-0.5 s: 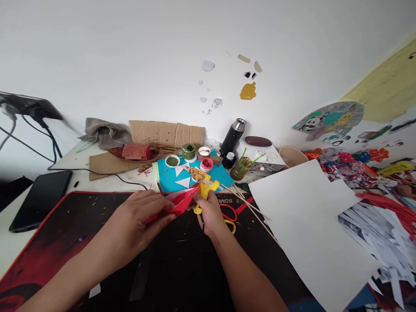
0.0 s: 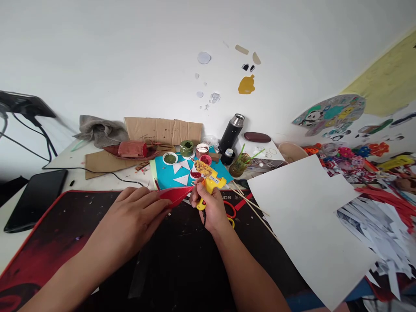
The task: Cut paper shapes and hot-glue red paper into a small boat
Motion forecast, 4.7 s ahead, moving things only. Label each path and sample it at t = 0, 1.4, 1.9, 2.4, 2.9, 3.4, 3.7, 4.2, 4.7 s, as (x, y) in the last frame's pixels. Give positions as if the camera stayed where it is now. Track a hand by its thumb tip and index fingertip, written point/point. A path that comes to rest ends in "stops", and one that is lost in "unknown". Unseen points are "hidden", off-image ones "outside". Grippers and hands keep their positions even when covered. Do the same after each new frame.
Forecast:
red paper boat: (168, 198) (164, 195) (166, 194) (147, 214) (160, 230) (143, 172) (146, 174) (149, 174) (143, 170)
yellow hot glue gun: (211, 179) (206, 181) (203, 181) (202, 182) (202, 181) (206, 179) (205, 180) (205, 183) (201, 186)
left hand: (171, 208)/(173, 207) (158, 211)/(174, 205) (169, 211)/(177, 203) (151, 194)/(159, 187) (162, 214)/(177, 196) (131, 169)/(138, 164) (135, 171)/(141, 166) (138, 171)/(140, 168) (131, 170)/(135, 167)
right hand: (197, 181)/(195, 185) (194, 182)/(190, 187) (189, 185)/(189, 188) (188, 187)/(188, 190) (189, 184)/(187, 193) (196, 180)/(191, 189) (193, 182)/(190, 188) (194, 186)/(189, 195) (195, 189)/(187, 207)

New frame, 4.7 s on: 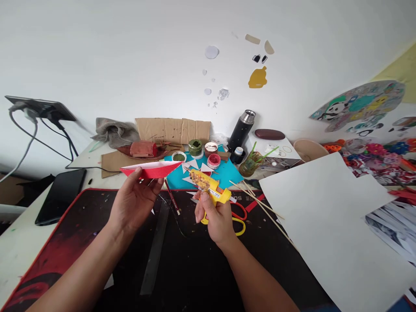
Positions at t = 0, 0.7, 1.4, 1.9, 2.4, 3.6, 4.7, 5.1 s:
red paper boat: (153, 170) (156, 173) (160, 175) (160, 175) (162, 177) (163, 179) (159, 177) (157, 176)
left hand: (142, 169)/(145, 166) (144, 172)/(148, 168) (147, 174)/(151, 171) (147, 175)/(151, 172) (149, 175)/(153, 171) (152, 175)/(157, 170) (146, 174)/(151, 169) (143, 174)/(150, 169)
right hand: (204, 190)/(196, 208) (205, 189)/(199, 211) (205, 189)/(202, 212) (205, 190)/(201, 214) (205, 191)/(201, 217) (203, 193)/(201, 220) (202, 193)/(199, 215) (201, 194)/(201, 219)

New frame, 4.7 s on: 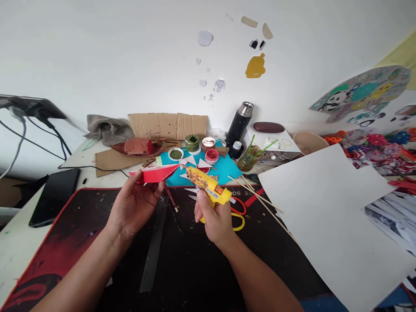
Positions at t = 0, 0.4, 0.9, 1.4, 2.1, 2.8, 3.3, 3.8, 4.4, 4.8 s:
red paper boat: (155, 174) (153, 173) (153, 173) (153, 174) (156, 177) (162, 183) (162, 183) (165, 183) (163, 181) (170, 187)
yellow hot glue gun: (208, 185) (207, 185) (207, 186) (207, 186) (216, 177) (219, 177) (219, 178) (216, 178) (215, 179) (212, 182)
left hand: (141, 172)/(146, 166) (138, 172)/(144, 166) (137, 172)/(145, 166) (137, 172)/(145, 167) (148, 172)/(148, 168) (158, 178)/(159, 173) (158, 178)/(158, 173) (156, 177)/(158, 173) (151, 176)/(155, 172) (159, 180)/(166, 176)
right hand: (198, 189)/(196, 212) (198, 190)/(198, 216) (197, 190)/(198, 215) (197, 190)/(197, 215) (199, 180)/(200, 184) (198, 181)/(201, 184) (198, 181)/(202, 184) (196, 184)/(198, 185) (197, 184)/(198, 191) (193, 189)/(190, 186)

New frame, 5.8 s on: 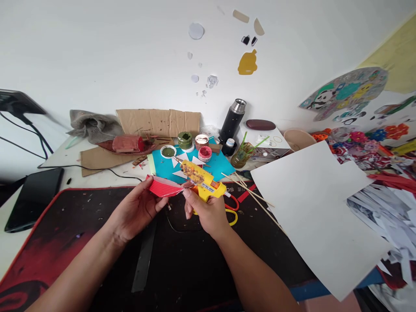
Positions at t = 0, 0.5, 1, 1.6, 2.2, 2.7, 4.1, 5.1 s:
left hand: (155, 180)/(162, 177) (159, 178)/(167, 178) (151, 179)/(143, 163) (180, 195)/(175, 186) (178, 189)/(175, 186) (176, 186)/(176, 184) (177, 183)/(174, 188) (177, 193)/(176, 189)
right hand: (183, 188)/(181, 188) (183, 188)/(183, 189) (187, 185)/(188, 187) (183, 188)/(190, 202) (185, 189)/(182, 190) (184, 190)/(186, 204) (182, 191)/(182, 203) (182, 191)/(180, 198)

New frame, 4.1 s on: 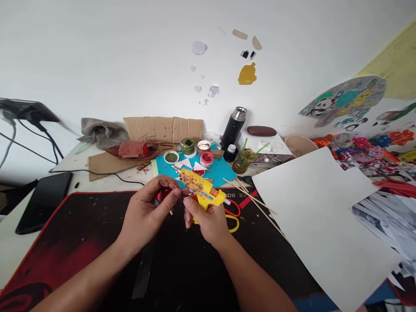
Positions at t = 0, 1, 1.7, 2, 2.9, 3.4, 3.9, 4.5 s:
left hand: (179, 188)/(176, 193) (179, 198)/(178, 194) (181, 195)/(178, 195) (181, 195)/(178, 194) (181, 196)/(179, 193) (180, 197)/(179, 194) (180, 196)/(179, 196) (179, 193)/(178, 196)
right hand: (184, 196)/(184, 208) (184, 196)/(182, 202) (184, 197)/(182, 204) (184, 197)/(184, 205) (185, 196)/(184, 201) (185, 196)/(182, 198) (185, 196)/(183, 203) (185, 195)/(185, 207)

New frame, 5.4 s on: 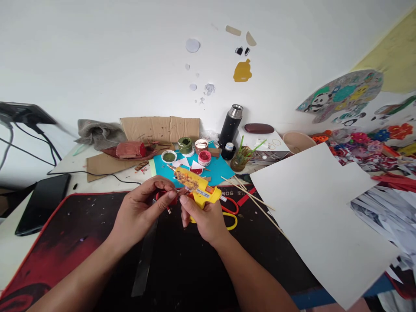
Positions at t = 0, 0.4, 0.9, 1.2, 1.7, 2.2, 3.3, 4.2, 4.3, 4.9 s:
red paper boat: (165, 198) (169, 199) (164, 196) (162, 197) (162, 198) (165, 199) (168, 201) (171, 190) (173, 182) (172, 182)
yellow hot glue gun: (197, 186) (197, 186) (198, 186) (205, 183) (201, 185) (203, 185) (205, 184) (187, 207) (184, 210) (207, 184)
left hand: (176, 192)/(171, 196) (170, 187)/(171, 194) (176, 195)/(174, 193) (176, 195)/(176, 193) (176, 197)/(172, 189) (176, 199)/(173, 188) unknown
right hand: (179, 194)/(180, 203) (179, 195)/(180, 205) (181, 193)/(180, 203) (186, 189)/(186, 197) (183, 191)/(180, 194) (184, 191)/(183, 193) (186, 191)/(185, 195) (167, 213)/(167, 218) (164, 215)/(167, 223) (189, 189)/(189, 194)

